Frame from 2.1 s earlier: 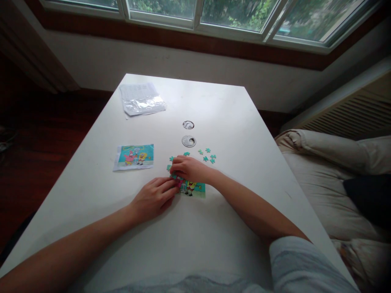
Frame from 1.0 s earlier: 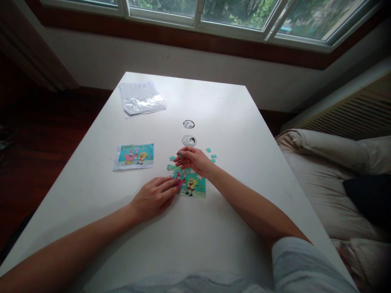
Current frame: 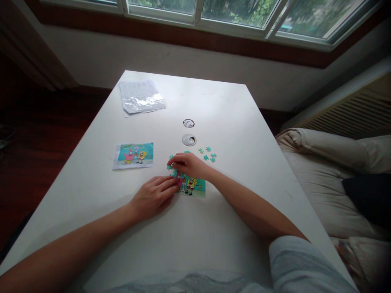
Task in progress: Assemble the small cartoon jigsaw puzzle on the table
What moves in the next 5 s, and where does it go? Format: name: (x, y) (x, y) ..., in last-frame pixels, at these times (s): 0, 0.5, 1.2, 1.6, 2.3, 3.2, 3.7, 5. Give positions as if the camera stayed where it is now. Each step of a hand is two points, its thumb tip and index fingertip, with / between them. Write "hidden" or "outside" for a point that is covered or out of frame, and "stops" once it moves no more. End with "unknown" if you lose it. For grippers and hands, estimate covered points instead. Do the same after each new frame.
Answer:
left hand: (172, 194)/(181, 188) (173, 195)/(181, 188) (173, 195)/(182, 189) (173, 196)/(180, 189) (169, 188)/(176, 183) (172, 192)/(179, 174) (170, 191)/(177, 187) (174, 200)/(180, 194)
right hand: (174, 166)/(169, 167) (175, 168)/(170, 170) (172, 170)/(168, 173) (171, 172)/(168, 172) (186, 152)/(182, 152) (216, 135)/(213, 134) (204, 151)/(200, 149) (195, 150)/(194, 148)

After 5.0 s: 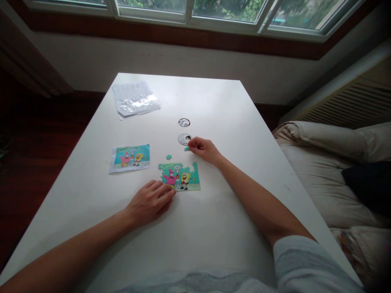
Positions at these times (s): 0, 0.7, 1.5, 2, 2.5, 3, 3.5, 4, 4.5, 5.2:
small teal puzzle piece: (189, 146) (188, 146) (181, 159) (177, 164) (177, 164) (176, 164) (178, 166) (179, 167) (178, 168) hidden
left hand: (169, 200)/(176, 195) (170, 197)/(178, 186) stops
right hand: (189, 150)/(189, 148) (189, 150)/(186, 147) (185, 160)/(180, 160) (180, 164)/(175, 167) (179, 165)/(174, 164) (179, 165)/(175, 165) (178, 167)/(178, 166) (178, 169)/(180, 168) (178, 166)/(179, 167) (181, 175)/(176, 172)

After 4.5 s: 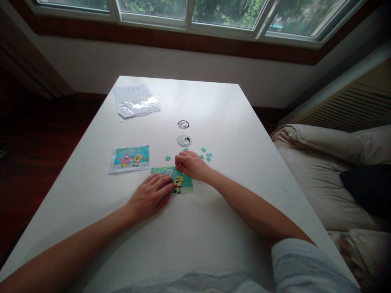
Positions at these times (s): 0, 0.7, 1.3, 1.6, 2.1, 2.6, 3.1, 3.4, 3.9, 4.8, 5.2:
small teal puzzle piece: (202, 157) (202, 157) (202, 157) (202, 157) (202, 157) (202, 157) (202, 157) (197, 158) (193, 158) stops
small teal puzzle piece: (209, 155) (209, 155) (209, 155) (209, 155) (209, 155) (209, 155) (209, 154) (202, 154) stops
small teal puzzle piece: (208, 160) (208, 160) (208, 160) (208, 160) (208, 160) (208, 160) (209, 159) (201, 158) stops
right hand: (177, 167)/(178, 168) (180, 175)/(175, 172) (205, 150)/(203, 151) (204, 151)/(200, 151) (208, 148)/(205, 148) (211, 148)/(206, 147) (213, 158)/(214, 156) (205, 155)/(205, 155) (199, 160)/(196, 158) (202, 159)/(199, 157) (212, 155)/(211, 155)

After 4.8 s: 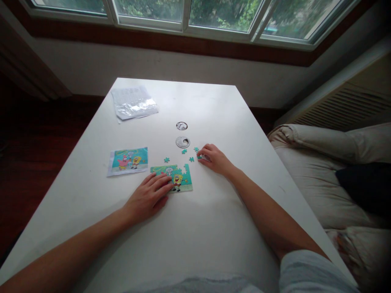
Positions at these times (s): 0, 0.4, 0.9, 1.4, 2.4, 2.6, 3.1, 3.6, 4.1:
left hand: (165, 196)/(175, 187) (165, 196)/(175, 186) (167, 201)/(176, 195) (169, 208)/(177, 204) (171, 214)/(178, 211) (172, 214)/(179, 211) (171, 215)/(178, 211) (171, 234)/(179, 229) (170, 213)/(177, 209)
right hand: (200, 160)/(197, 158) (210, 156)/(208, 156) (211, 156)/(212, 158) stops

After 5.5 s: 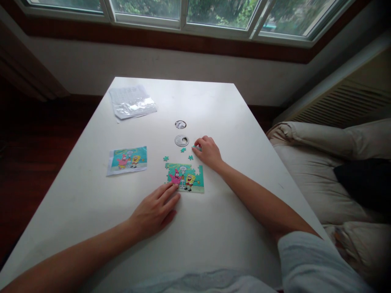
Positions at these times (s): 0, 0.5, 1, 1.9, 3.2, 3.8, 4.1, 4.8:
partly assembled cartoon jigsaw puzzle: (185, 177) (178, 175) (174, 176) (173, 176) (173, 176) (170, 178) (163, 177) (165, 176)
small teal puzzle piece: (195, 147) (192, 148) (183, 159) (182, 164) (182, 166) hidden hidden hidden
left hand: (173, 209)/(180, 197) (168, 201)/(175, 192) (170, 200)/(177, 186) (171, 201)/(177, 185) (170, 199)/(176, 186) (170, 200)/(174, 192) (168, 197)/(170, 192) (168, 198)/(175, 187)
right hand: (194, 149)/(195, 147) (192, 150)/(193, 150) (185, 160)/(182, 159) (182, 163)/(182, 165) (184, 168)/(182, 170) (190, 157)/(186, 159) (200, 145)/(196, 146) (192, 160)/(191, 157)

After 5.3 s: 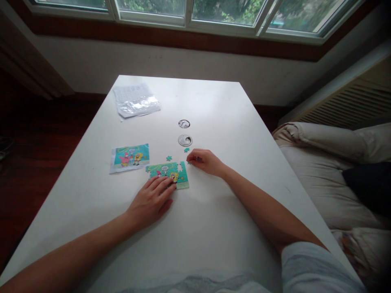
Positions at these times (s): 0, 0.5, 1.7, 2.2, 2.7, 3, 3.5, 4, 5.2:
small teal puzzle piece: (189, 160) (189, 157) (189, 158) (198, 147) (197, 149) (197, 150) (197, 150) hidden hidden
small teal puzzle piece: (169, 158) (169, 158) (169, 158) (169, 158) (169, 158) (169, 158) (169, 158) (169, 158) (179, 157)
right hand: (191, 162)/(188, 163) (190, 159)/(185, 155) (189, 156)/(192, 154) (199, 147)/(198, 147) (198, 148)/(197, 149) (203, 147)/(201, 147) (204, 157)/(203, 156) (193, 157)/(190, 159) (181, 158)/(180, 158)

